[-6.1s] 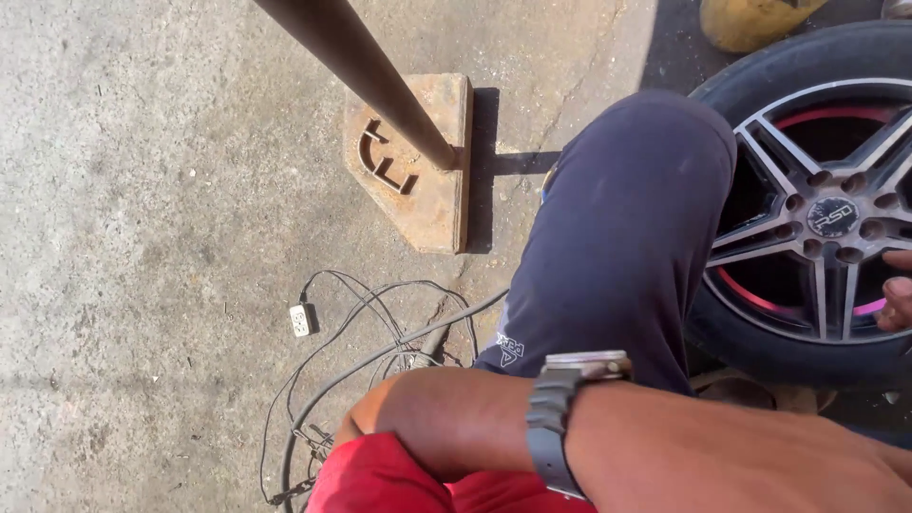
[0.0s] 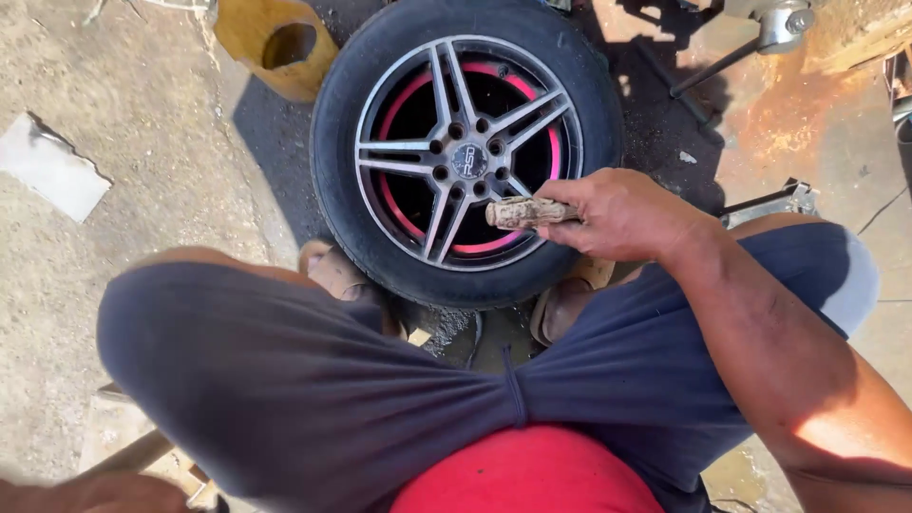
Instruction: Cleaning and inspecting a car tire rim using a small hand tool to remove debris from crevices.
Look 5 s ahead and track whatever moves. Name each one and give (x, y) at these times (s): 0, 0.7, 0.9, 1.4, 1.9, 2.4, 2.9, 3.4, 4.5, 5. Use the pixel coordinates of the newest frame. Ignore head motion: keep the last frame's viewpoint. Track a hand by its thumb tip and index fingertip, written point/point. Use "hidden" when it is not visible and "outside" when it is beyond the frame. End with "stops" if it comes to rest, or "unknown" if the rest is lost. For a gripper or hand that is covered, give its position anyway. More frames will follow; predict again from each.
screwdriver with a worn off-white handle: (530, 212) (530, 140) (506, 153) (484, 143) (488, 140) (489, 138) (490, 138) (480, 157) (463, 172) (427, 148)
metal pole stand with a rusty base plate: (128, 459) (27, 324) hidden hidden hidden hidden hidden hidden hidden hidden
left hand: (106, 419)/(54, 421) (434, 83)/(422, 37) (445, 179)/(435, 139) (479, 288)/(483, 278) (472, 289)/(480, 277) (473, 286)/(479, 277) (467, 279)/(473, 269) (464, 291)/(467, 231) (466, 194)/(445, 166) (423, 174)/(416, 160)
right hand: (549, 235)/(544, 215) (498, 191)/(494, 108) (475, 183)/(486, 119) (467, 153)/(470, 107) (471, 150)/(473, 103) (468, 145)/(473, 102) (473, 137)/(474, 104) (471, 143)/(464, 117) (480, 117)/(483, 106) (502, 94)/(486, 113)

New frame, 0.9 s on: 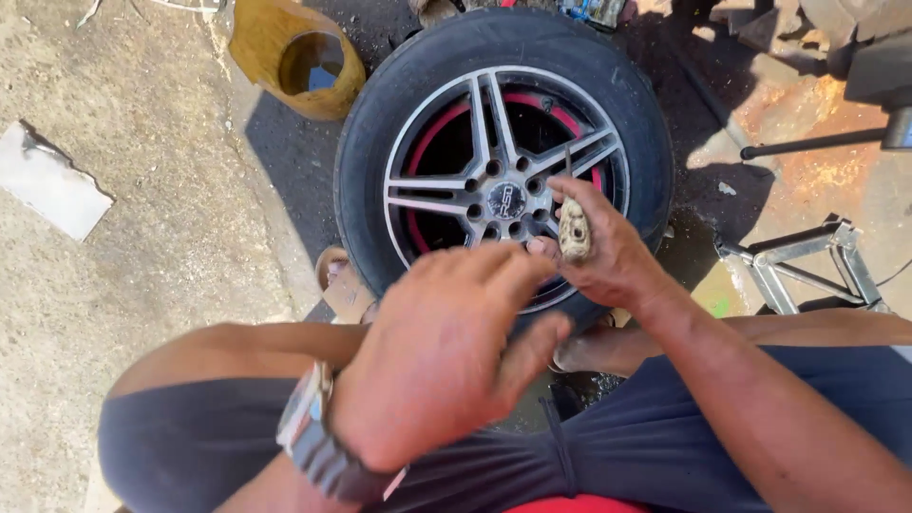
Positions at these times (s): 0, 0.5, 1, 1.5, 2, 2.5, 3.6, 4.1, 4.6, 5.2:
screwdriver with a worn off-white handle: (573, 221) (543, 201) (545, 194) (546, 192) (547, 191) (533, 209) (509, 215) (479, 200) (449, 177) (445, 163)
left hand: (555, 322)/(541, 269) (571, 413)/(575, 401) (560, 409)/(567, 393) (562, 406)/(566, 393) (558, 401)/(560, 385) (551, 411)/(548, 333) (517, 249)/(494, 216) (476, 232)/(465, 211) (448, 213)/(438, 192) (442, 199)/(435, 178)
right hand: (537, 251)/(551, 181) (523, 208)/(529, 161) (524, 201)/(531, 154) (522, 196)/(531, 152) (527, 187)/(530, 152) (522, 190)/(518, 166) (525, 151)/(526, 136) (547, 124)/(528, 143) (529, 124)/(547, 137) (528, 136)/(543, 136)

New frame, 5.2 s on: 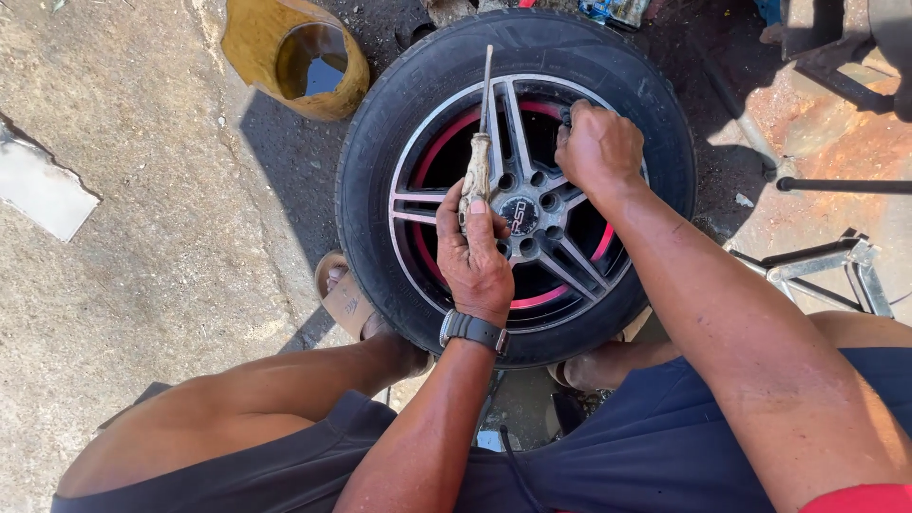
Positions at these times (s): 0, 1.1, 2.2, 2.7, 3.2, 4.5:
screwdriver with a worn off-white handle: (477, 165) (491, 164) (493, 156) (494, 153) (508, 152) (586, 218)
left hand: (473, 205)/(465, 180) (479, 202)/(474, 177) (478, 191)/(478, 168) (481, 188)/(481, 164) (465, 183)/(514, 190) (587, 236)/(558, 201)
right hand: (563, 129)/(578, 129) (557, 136)/(579, 138) (556, 133)/(574, 131) (568, 137)/(568, 127) (525, 253)/(521, 232) (568, 174)/(574, 147)

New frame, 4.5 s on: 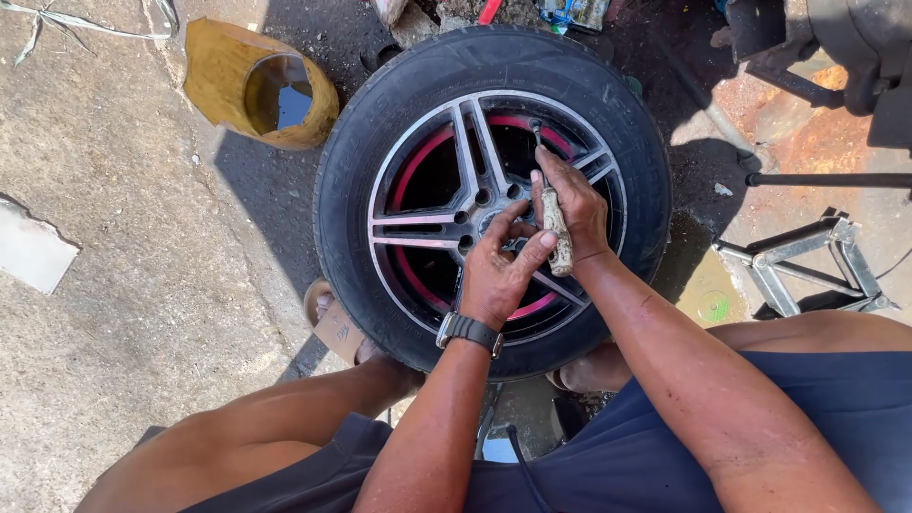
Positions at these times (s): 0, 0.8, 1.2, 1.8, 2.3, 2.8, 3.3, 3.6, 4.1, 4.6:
screwdriver with a worn off-white handle: (553, 218) (553, 212) (572, 214) (574, 216) (575, 217) (571, 209) (570, 202) (565, 211) stops
left hand: (552, 237)/(524, 204) (586, 259)/(547, 198) (606, 259)/(565, 203) (609, 260)/(572, 205) (611, 259)/(575, 205) (606, 252)/(572, 201) (610, 235)/(571, 188) (605, 251)/(568, 198) stops
right hand: (533, 176)/(536, 150) (533, 168)/(534, 142) (539, 165)/(551, 141) (540, 162)/(552, 141) (542, 163)/(553, 142) (545, 157)/(554, 141) (541, 154)/(546, 146) stops

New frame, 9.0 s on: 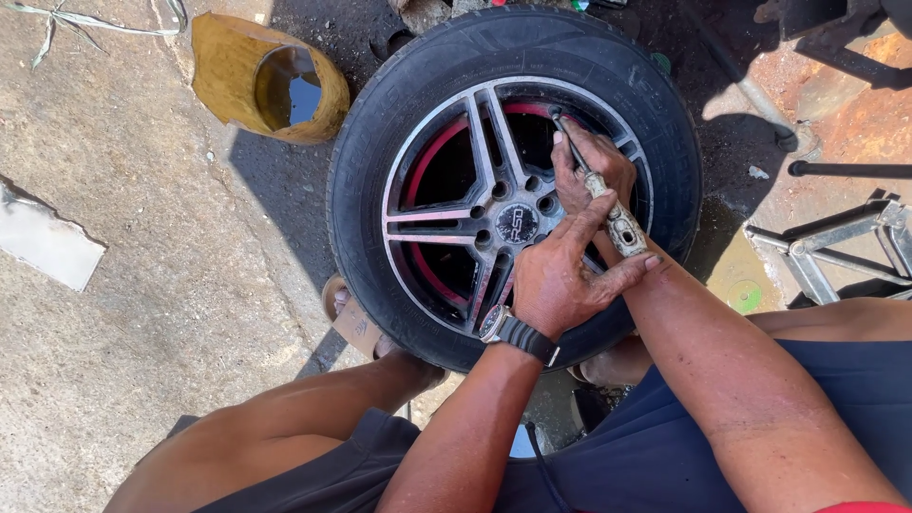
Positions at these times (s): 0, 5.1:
left hand: (648, 264)/(611, 189) (390, 375)/(395, 356)

